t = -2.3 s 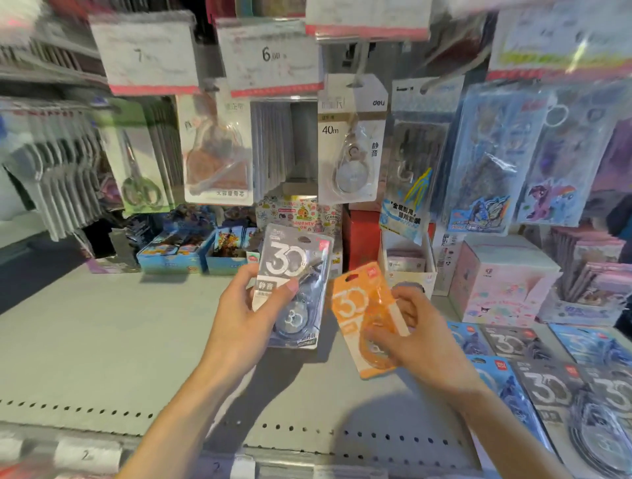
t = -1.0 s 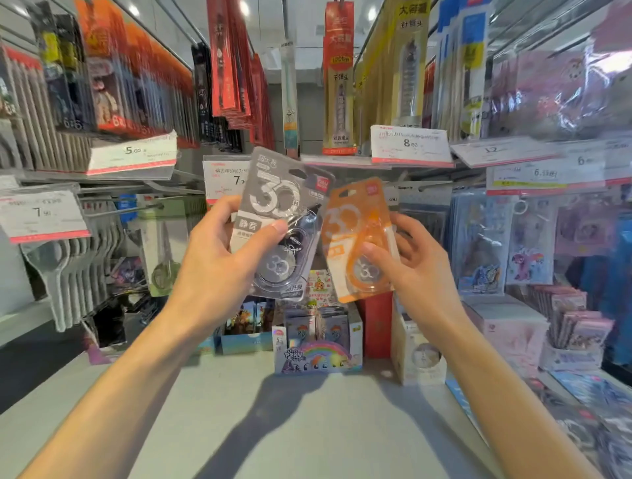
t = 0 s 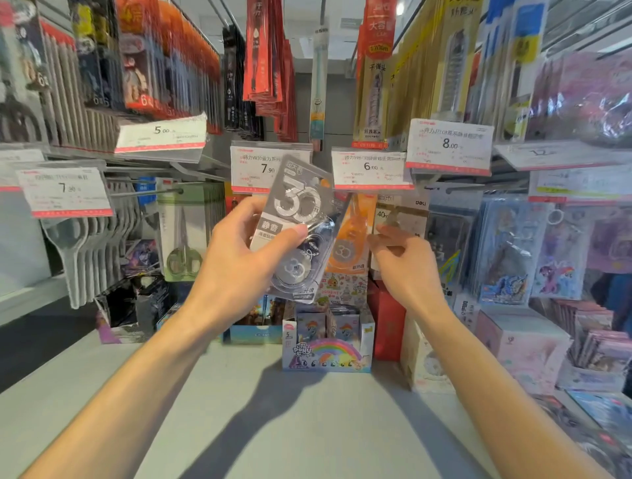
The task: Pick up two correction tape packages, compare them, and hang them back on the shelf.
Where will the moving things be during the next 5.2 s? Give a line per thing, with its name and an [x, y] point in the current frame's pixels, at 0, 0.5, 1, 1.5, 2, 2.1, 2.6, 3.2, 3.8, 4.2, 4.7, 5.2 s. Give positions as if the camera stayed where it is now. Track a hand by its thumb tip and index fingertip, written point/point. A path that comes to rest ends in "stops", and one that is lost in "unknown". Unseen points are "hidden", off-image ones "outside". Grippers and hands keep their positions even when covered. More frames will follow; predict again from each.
gray correction tape package: [298, 229] [368, 253] [385, 251] [361, 229] [350, 227] stops
left hand: [302, 228]/[294, 208] [364, 254]/[358, 238] [346, 183]/[351, 171] [338, 190]/[343, 178] [297, 239]/[293, 228] [284, 238]/[268, 222] [279, 243]/[254, 212] [260, 280]/[254, 268] [374, 390]/[385, 397] [575, 414]/[580, 417] outside outside/[631, 415]
right hand: [371, 235]/[373, 227] [382, 275]/[388, 262] [406, 254]/[411, 236] [380, 217]/[387, 204] [358, 228]/[376, 225] [354, 230]/[373, 221] [357, 228]/[365, 226] [378, 291]/[378, 281] [537, 421]/[523, 426] outside outside outside

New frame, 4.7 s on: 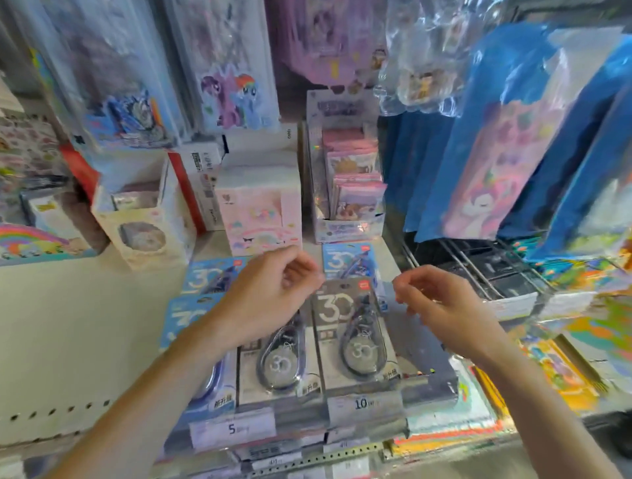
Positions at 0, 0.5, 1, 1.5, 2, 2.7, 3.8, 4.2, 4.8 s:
gray correction tape package: [354, 334] [358, 319] [340, 232] [285, 235] [269, 238] [261, 251] outside hidden hidden
blue correction tape package: [351, 263] [351, 263] [351, 263] [348, 281] [357, 269] [314, 247] outside outside hidden
left hand: [319, 277]/[319, 275] [342, 265]/[330, 268] [343, 231]/[332, 218] [290, 236]/[278, 224] [276, 230]/[260, 218] [297, 253]/[263, 222] outside outside unknown
right hand: [397, 286]/[394, 289] [385, 284]/[384, 273] [377, 211]/[370, 219] [339, 286]/[357, 245] [356, 282]/[378, 247] [332, 265]/[335, 223] outside outside outside

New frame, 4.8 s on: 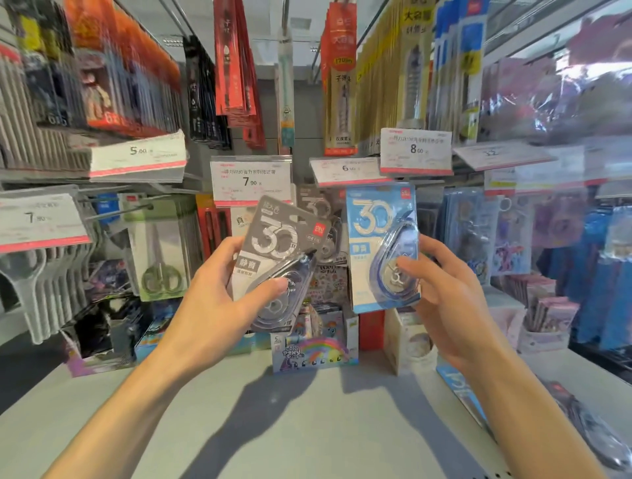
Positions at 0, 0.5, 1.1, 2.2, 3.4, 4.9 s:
gray correction tape package: [278, 265] [279, 220] [276, 218] [303, 258] [365, 252] [323, 230]
blue correction tape package: [383, 247] [377, 253] [347, 225] [342, 210] [342, 210] hidden
left hand: [285, 283]/[277, 243] [288, 235]/[272, 196] [286, 234]/[271, 194] [313, 275]/[297, 244] [332, 214]/[329, 193] [261, 251]/[235, 218]
right hand: [395, 267]/[394, 242] [392, 270]/[397, 247] [357, 231]/[368, 217] [329, 283]/[326, 271] [379, 271]/[379, 256] [326, 234]/[347, 223]

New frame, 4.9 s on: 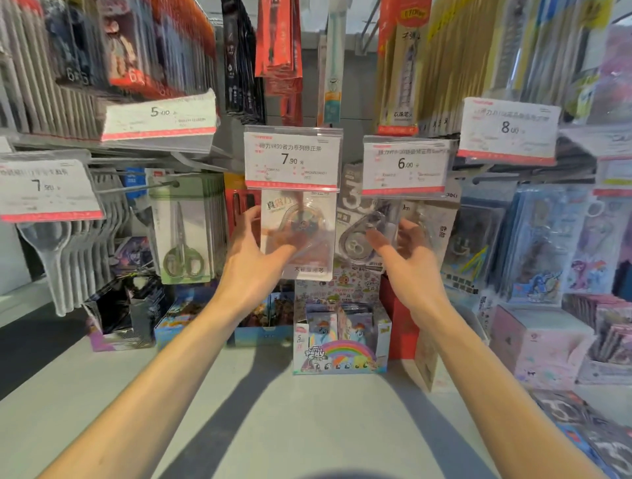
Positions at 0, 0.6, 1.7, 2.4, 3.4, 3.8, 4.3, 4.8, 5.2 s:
gray correction tape package: outside outside outside outside [564, 384] [567, 383] [594, 387] [578, 387] [446, 369]
gray correction tape package: [563, 407] [563, 407] [563, 407] [563, 407] [599, 437] [615, 438] [627, 394] [608, 389] [516, 380]
left hand: [293, 242]/[266, 202] [281, 249]/[259, 223] [544, 416]/[554, 418] [607, 413]/[592, 418] [560, 382]/[534, 365] [564, 383]/[534, 365] [606, 392]/[563, 367] [601, 404]/[550, 368] [450, 391]/[422, 347]
right hand: [368, 229]/[392, 218] [380, 254]/[391, 243] outside outside [615, 443]/[591, 387] outside/[619, 408] outside/[620, 365] outside/[608, 370] [530, 400]/[524, 368]

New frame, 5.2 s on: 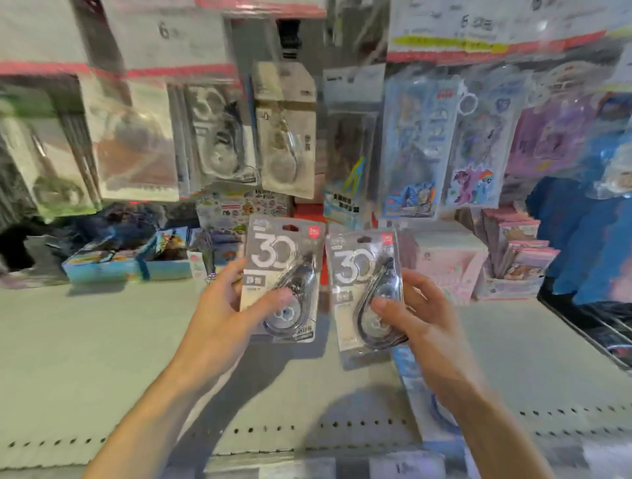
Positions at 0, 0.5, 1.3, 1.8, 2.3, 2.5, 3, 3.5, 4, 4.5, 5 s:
gray correction tape package: [280, 279] [48, 225] outside outside outside outside [137, 154] [246, 178] [240, 161] [222, 129] [216, 136]
gray correction tape package: [366, 290] [202, 264] [219, 129] [228, 143] [224, 129] [223, 141] [126, 57] [126, 57] hidden hidden hidden
white and red 6.00 price tag: [170, 38] [170, 38] [186, 8] outside outside [130, 14] [130, 14] [130, 14] [173, 6] [206, 17] [237, 53]
left hand: [288, 301]/[275, 263] [70, 251]/[64, 210] [53, 162]/[29, 112] [11, 97]/[27, 40] [24, 99]/[31, 43] [22, 105]/[33, 50] [140, 177]/[128, 134] [180, 155]/[174, 109] [107, 82]/[110, 31] [91, 66]/[97, 23] [95, 126]/[91, 120]
right hand: [371, 307]/[384, 281] [200, 282]/[239, 247] [224, 138]/[258, 107] [238, 148]/[269, 113] [229, 120]/[266, 101] [223, 127]/[266, 121] [202, 167]/[196, 170] [269, 191]/[279, 183] [263, 168]/[273, 158] [247, 120]/[256, 109] [236, 132]/[258, 123]

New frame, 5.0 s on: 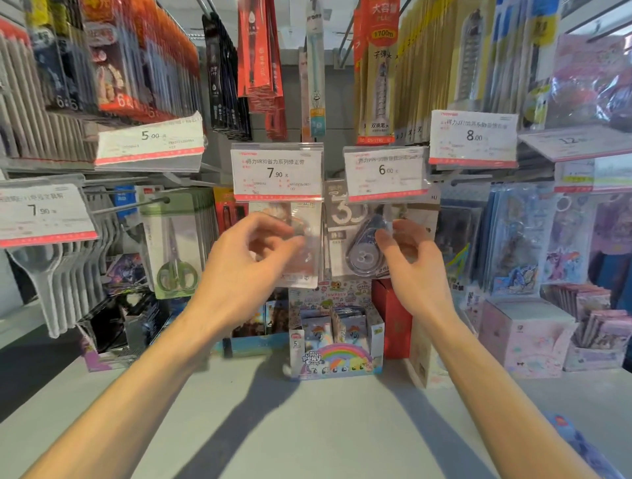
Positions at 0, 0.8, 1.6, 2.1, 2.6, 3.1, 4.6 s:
blue correction tape package: [583, 444] [583, 444] [583, 444] [583, 444] [588, 475] [538, 395] [535, 384]
blue correction tape package: hidden hidden hidden [503, 398] [503, 398] [503, 398] [543, 390]
left hand: [300, 236]/[292, 230] [285, 241]/[257, 219] [307, 378]/[309, 377] [496, 417]/[498, 420] [530, 427]/[513, 421] [538, 397]/[511, 384] [536, 387]/[509, 366]
right hand: [380, 230]/[391, 221] [350, 231]/[383, 228] [478, 390]/[467, 396] [598, 407]/[597, 410] [568, 427]/[573, 428] [543, 370]/[546, 376] [575, 394]/[560, 363]

